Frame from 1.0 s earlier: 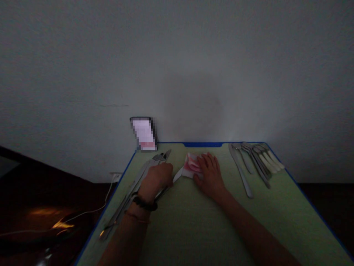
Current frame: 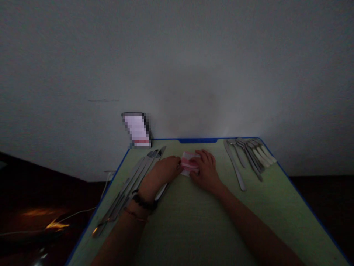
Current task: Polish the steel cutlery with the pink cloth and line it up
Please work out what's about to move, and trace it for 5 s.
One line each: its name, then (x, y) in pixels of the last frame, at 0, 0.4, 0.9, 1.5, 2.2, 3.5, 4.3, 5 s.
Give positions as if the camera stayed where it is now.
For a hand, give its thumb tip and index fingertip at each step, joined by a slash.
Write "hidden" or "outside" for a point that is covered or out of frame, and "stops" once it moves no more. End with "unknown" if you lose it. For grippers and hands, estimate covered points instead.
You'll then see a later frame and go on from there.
pink and white cloth: (190, 163) (189, 173) (187, 170) (201, 153) (212, 144) (199, 156) (203, 154) (196, 160)
steel table knife: (170, 180) (171, 180) (171, 180) (171, 180) hidden (193, 159) (201, 164) (200, 158)
left hand: (182, 167)/(179, 167) (180, 165)/(186, 152) (180, 158)/(187, 158) (179, 165)/(178, 158) unknown
right hand: (192, 172)/(191, 162) (194, 166)/(191, 164) (193, 166)/(193, 154) (207, 154)/(207, 151) (215, 148)/(218, 145) (214, 147)/(205, 149) (208, 148)/(205, 148) (198, 158)/(196, 156)

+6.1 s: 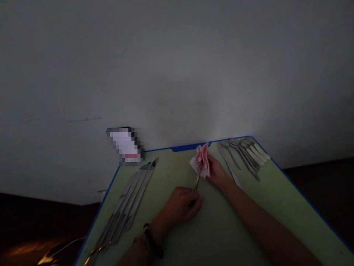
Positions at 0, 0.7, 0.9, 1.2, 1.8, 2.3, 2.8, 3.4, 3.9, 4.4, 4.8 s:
pink and white cloth: (201, 160) (193, 166) (194, 165) (194, 164) (194, 168) (194, 167) (194, 168) (206, 161) (195, 167) (204, 161) (205, 160)
steel table knife: (199, 172) (195, 162) (196, 159) (196, 162) (197, 165) (197, 164) (197, 164) (202, 174) (196, 167) (202, 177) (201, 176)
left hand: (201, 199)/(194, 207) (190, 185)/(190, 183) (187, 179)/(185, 174) (192, 181)/(191, 187) (199, 191)/(193, 198) (199, 191)/(193, 197) (198, 190)/(193, 197) (193, 204)/(183, 211) (196, 188)/(194, 200) (197, 204)/(195, 205) (195, 205)/(188, 209)
right hand: (203, 152)/(200, 152) (197, 160)/(193, 160) (198, 159)/(194, 158) (198, 157)/(195, 158) (196, 161)/(193, 160) (196, 159)/(193, 160) (196, 159)/(193, 160) (210, 148)/(207, 150) (198, 157)/(192, 164) (209, 149)/(203, 154) (210, 148)/(205, 154)

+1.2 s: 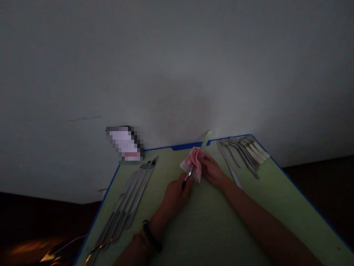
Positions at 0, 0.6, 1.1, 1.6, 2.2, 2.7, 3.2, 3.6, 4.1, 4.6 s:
pink and white cloth: (194, 163) (193, 166) (194, 166) (194, 167) (205, 159) (195, 166) (204, 159) (204, 158) (196, 167) hidden
steel table knife: (195, 160) (196, 163) (196, 163) (196, 163) (202, 173) (196, 166) (202, 176) (201, 175) (195, 168) (202, 177)
left hand: (192, 179)/(191, 185) (198, 189)/(192, 196) (198, 189)/(192, 195) (198, 188)/(193, 196) (192, 202)/(183, 209) (195, 187)/(194, 198) (197, 202)/(194, 203) (194, 203)/(188, 207) (194, 195)/(187, 204) (194, 207)/(186, 212)
right hand: (197, 156)/(194, 156) (195, 159)/(193, 158) (195, 158)/(192, 159) (196, 158)/(192, 159) (209, 147)/(206, 149) (198, 156)/(192, 163) (208, 148)/(203, 152) (209, 147)/(205, 152) (200, 154)/(194, 159) unknown

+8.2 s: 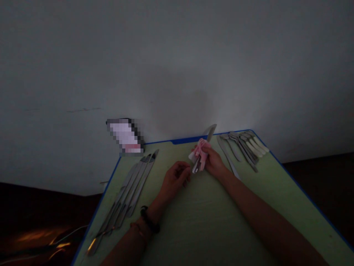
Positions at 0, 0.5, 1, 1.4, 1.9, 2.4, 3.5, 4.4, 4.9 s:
pink and white cloth: (200, 154) (199, 153) (197, 154) (197, 156) (196, 160) (196, 161) (194, 164) stops
steel table knife: (203, 149) (202, 151) (199, 151) (199, 152) (202, 146) (203, 147) (200, 149) (194, 150) (194, 155)
left hand: (190, 169)/(188, 168) (194, 176)/(193, 169) (191, 171)/(190, 166) (192, 173)/(191, 167) (189, 168)/(189, 168) (190, 170)/(191, 171) (189, 169)/(190, 173) (192, 171)/(193, 179) (194, 173)/(194, 182)
right hand: (202, 149)/(199, 147) (202, 146)/(196, 146) (199, 147)/(194, 149) (199, 149)/(194, 152) (197, 155)/(193, 153) (195, 153)/(191, 156) (189, 165)/(187, 160) (187, 165)/(185, 166) (188, 160)/(187, 162)

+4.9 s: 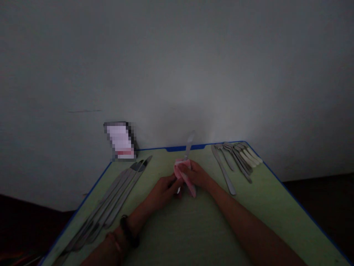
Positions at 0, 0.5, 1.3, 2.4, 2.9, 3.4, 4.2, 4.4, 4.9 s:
pink and white cloth: (184, 174) (186, 170) (187, 170) (184, 170) (187, 170) (189, 165) (187, 170) stops
steel table knife: (186, 162) (185, 168) (181, 181) (178, 185) (181, 188) (184, 179) stops
left hand: (184, 180)/(184, 191) (185, 181)/(186, 186) (185, 180)/(183, 188) (183, 182)/(177, 195) (185, 187)/(177, 199) (184, 186)/(180, 198) (187, 188)/(182, 196) stops
right hand: (179, 165)/(178, 169) (185, 159)/(179, 167) (185, 158)/(180, 165) (185, 158)/(180, 165) (189, 155)/(182, 164) (196, 150)/(187, 156) (186, 158)/(181, 166) stops

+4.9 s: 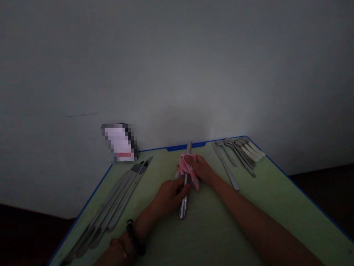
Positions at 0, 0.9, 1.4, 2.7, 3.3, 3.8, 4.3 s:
pink and white cloth: (189, 168) (188, 169) (187, 170) (193, 162) (194, 163) (198, 161) (195, 160)
steel table knife: (186, 179) (187, 180) (186, 179) (187, 176) (189, 173) (193, 175) (192, 173)
left hand: (189, 187)/(186, 194) (190, 187)/(187, 194) (190, 187)/(186, 195) (185, 186)/(190, 188) (188, 183)/(188, 187) (191, 185)/(195, 183) (190, 185)/(195, 184)
right hand: (186, 156)/(182, 165) (186, 156)/(182, 165) (186, 156)/(182, 165) (198, 146)/(191, 155) (200, 143)/(192, 153) (206, 145)/(199, 151) (200, 144)/(196, 152)

